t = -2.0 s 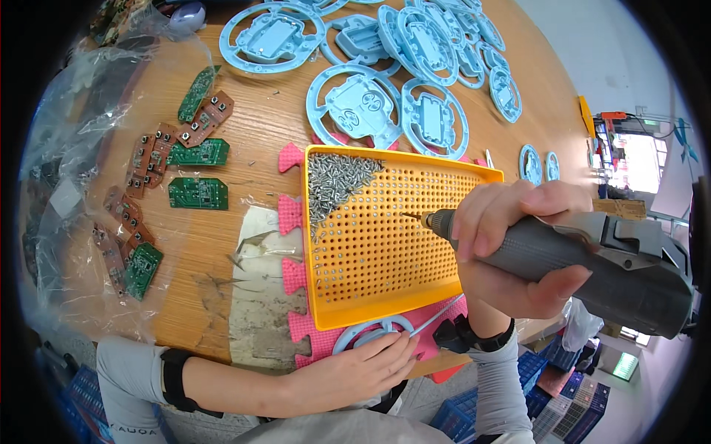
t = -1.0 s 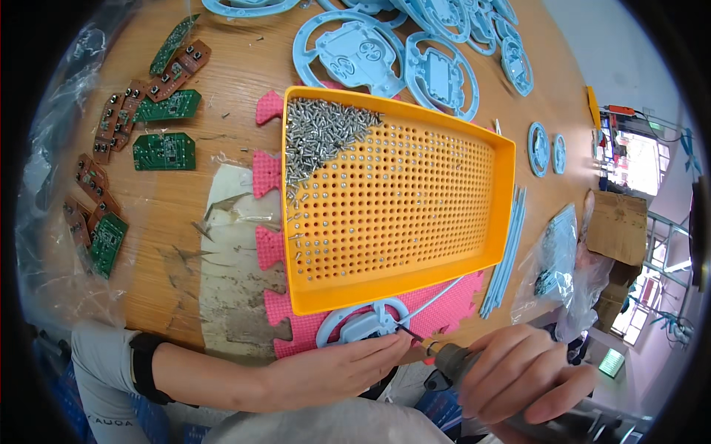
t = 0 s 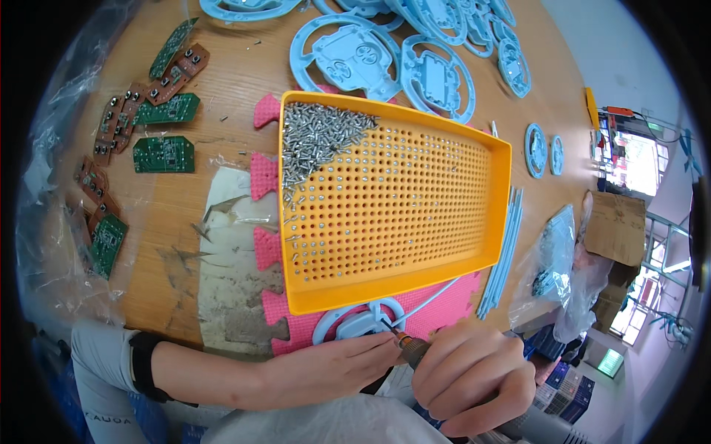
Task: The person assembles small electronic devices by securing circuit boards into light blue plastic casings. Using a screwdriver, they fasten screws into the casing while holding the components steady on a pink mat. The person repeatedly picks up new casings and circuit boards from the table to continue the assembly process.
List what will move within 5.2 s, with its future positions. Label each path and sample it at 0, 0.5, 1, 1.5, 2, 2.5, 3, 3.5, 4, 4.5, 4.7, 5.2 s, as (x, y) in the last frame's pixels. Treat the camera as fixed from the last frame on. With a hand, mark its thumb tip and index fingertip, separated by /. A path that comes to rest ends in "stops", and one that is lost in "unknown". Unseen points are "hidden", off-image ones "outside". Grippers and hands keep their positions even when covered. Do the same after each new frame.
gray electric screwdriver: (483, 397) (602, 252) (587, 211) (586, 207) (533, 414) (468, 418) (454, 418) (582, 328) (589, 206) (603, 277) (504, 420) (436, 419)
left hand: (353, 374)/(386, 350) (358, 368)/(395, 346) (358, 370)/(395, 345) (358, 371)/(393, 349) (358, 370)/(391, 350) (359, 371)/(380, 349) (361, 369)/(386, 347) (360, 370)/(387, 346) (363, 369)/(390, 347) (364, 368)/(391, 343) (368, 369)/(393, 344) (362, 372)/(398, 347)
right hand: (449, 437)/(463, 420) (641, 329)/(630, 193) (634, 260)/(573, 125) (623, 248)/(564, 135) outside/(542, 420) outside/(477, 428) outside (613, 399)/(621, 334) (631, 232)/(573, 128) (642, 346)/(651, 253) outside outside

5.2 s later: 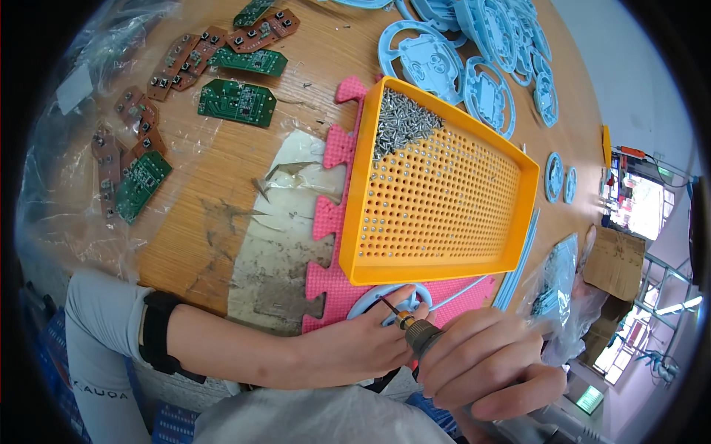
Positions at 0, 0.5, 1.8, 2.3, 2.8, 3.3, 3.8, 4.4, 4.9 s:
gray electric screwdriver: (489, 386) (463, 394) (608, 279) (451, 434) (421, 426) (496, 425) (612, 243) (602, 238) (607, 216)
right hand: outside/(483, 413) (411, 425)/(445, 407) (641, 345)/(646, 237) outside outside outside (632, 306)/(615, 174) (633, 276)/(606, 172) (639, 249)/(597, 152)

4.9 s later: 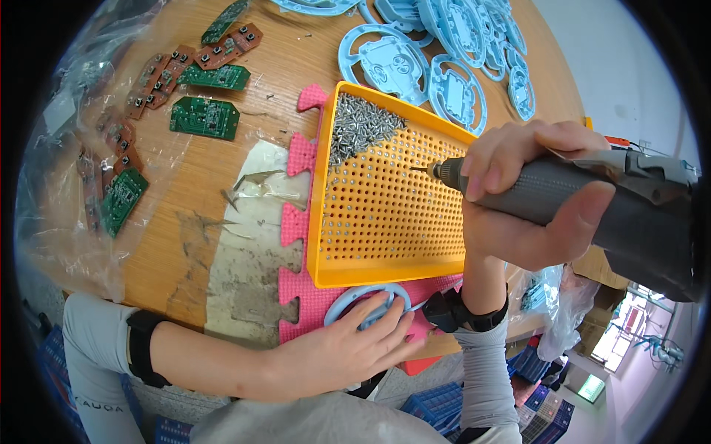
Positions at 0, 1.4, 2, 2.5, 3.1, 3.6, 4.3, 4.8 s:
gray electric screwdriver: (578, 200) (419, 430) (555, 396) (593, 216) (598, 210) (536, 384) (523, 385) (547, 379)
left hand: (369, 361)/(402, 337) (358, 352)/(404, 323) (367, 353)/(405, 322) (360, 354)/(400, 320) (370, 347)/(410, 298) (379, 343)/(406, 316) (381, 342)/(400, 313) (368, 345)/(403, 306)
right hand: (617, 232)/(561, 134) outside outside/(578, 404) (624, 221)/(569, 132) (597, 202)/(528, 108) (537, 429)/(536, 374) (494, 430)/(495, 363) (468, 391)/(487, 345)

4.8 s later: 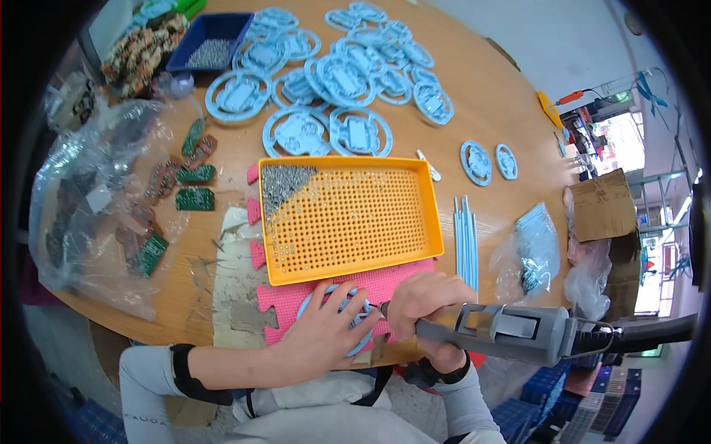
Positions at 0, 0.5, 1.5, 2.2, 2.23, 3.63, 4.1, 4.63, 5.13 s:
gray electric screwdriver: (494, 330) (446, 251) stops
light blue wheel casing with antenna: (336, 320) (184, 395) hidden hidden hidden hidden hidden hidden hidden
light blue wheel casing half: (345, 80) (345, 80) (437, 111) (340, 324) stops
green and brown circuit board: (194, 199) (194, 199) (202, 201) (222, 291) (223, 292) (335, 325) stops
thin light blue plastic rod: hidden hidden hidden hidden hidden hidden hidden (470, 239) (528, 266)
left hand: (355, 354)/(373, 312) (203, 415)/(194, 392) (197, 206)/(193, 189) (230, 302)/(228, 290) (230, 299)/(228, 287) (329, 333)/(332, 317) (331, 345)/(330, 319) (329, 343)/(328, 321) (337, 347)/(333, 321)
right hand: (412, 356)/(411, 308) (462, 217)/(446, 189) (420, 151)/(446, 94) (335, 353)/(351, 303) (336, 354)/(352, 301) (336, 364)/(359, 288) (338, 365)/(354, 297) (472, 234)/(476, 236) (524, 259)/(523, 249)

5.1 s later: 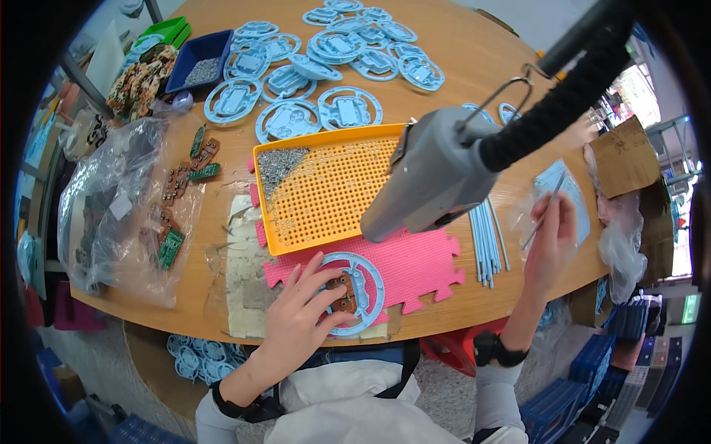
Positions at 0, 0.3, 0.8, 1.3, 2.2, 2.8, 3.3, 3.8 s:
gray electric screwdriver: (428, 178) (428, 178) (428, 178) (428, 178) (500, 207) (444, 116) (437, 122) (464, 167)
green and brown circuit board: (342, 293) (343, 292) (344, 293) (347, 294) (353, 300) stops
thin light blue plastic rod: (543, 213) (448, 276) (420, 278) (418, 277) (378, 260) stops
right hand: (536, 205)/(534, 195) (429, 280)/(428, 270) (402, 287)/(394, 278) (401, 288)/(394, 277) (442, 211)/(419, 148) (402, 87)/(334, 83) (392, 98)/(329, 89) (457, 175)/(382, 117)

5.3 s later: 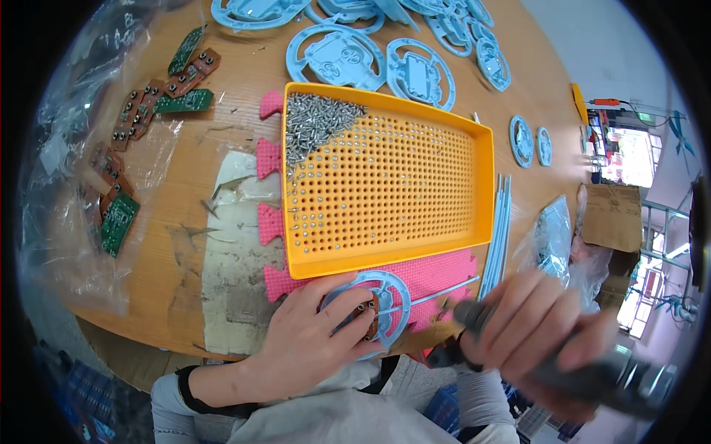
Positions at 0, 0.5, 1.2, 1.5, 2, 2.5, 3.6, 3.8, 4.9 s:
gray electric screwdriver: (561, 357) (570, 162) (567, 164) (569, 166) (551, 377) (463, 415) (558, 354) (591, 205) (570, 139)
right hand: (570, 401)/(563, 355) (609, 167)/(525, 84) (596, 168)/(531, 87) (597, 165)/(514, 86) outside/(572, 395) outside/(451, 440) (566, 410)/(571, 371) (639, 263)/(600, 155) (594, 138)/(530, 70)

